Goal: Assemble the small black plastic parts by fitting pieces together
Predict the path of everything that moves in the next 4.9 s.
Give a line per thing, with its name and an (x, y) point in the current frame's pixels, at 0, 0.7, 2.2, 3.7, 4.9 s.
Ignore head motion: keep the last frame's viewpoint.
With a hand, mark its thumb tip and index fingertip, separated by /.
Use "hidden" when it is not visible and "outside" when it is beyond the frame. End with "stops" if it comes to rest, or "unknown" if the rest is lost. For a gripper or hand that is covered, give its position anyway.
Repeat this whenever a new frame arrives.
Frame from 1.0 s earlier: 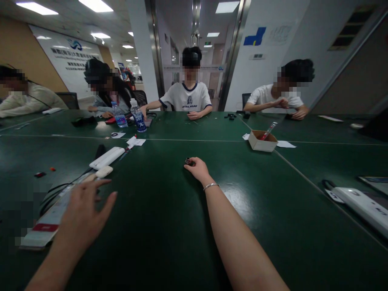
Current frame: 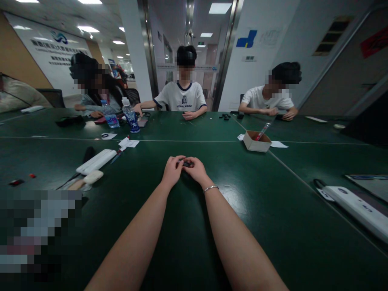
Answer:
left hand: (182, 162)/(185, 158) (180, 160)/(181, 155) (180, 157)/(178, 161) (182, 158)/(180, 163) (182, 161)/(182, 157)
right hand: (183, 168)/(182, 163) (184, 162)/(185, 158) (187, 163)/(188, 158) (188, 159)/(191, 157) (190, 157)/(190, 157)

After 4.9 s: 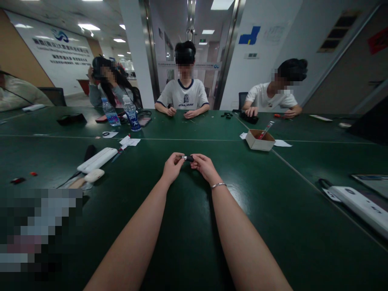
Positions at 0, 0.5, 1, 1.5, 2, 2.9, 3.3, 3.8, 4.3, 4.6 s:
left hand: (184, 160)/(184, 155) (183, 160)/(183, 160) (183, 157)/(181, 165) (182, 156)/(181, 168) (179, 155)/(180, 167) (182, 155)/(183, 164) (184, 158)/(184, 160) (183, 156)/(183, 155) stops
right hand: (191, 155)/(191, 156) (191, 157)/(191, 156) (191, 158)/(190, 156) (190, 161)/(189, 156) (189, 163)/(189, 156) (191, 159)/(191, 155) stops

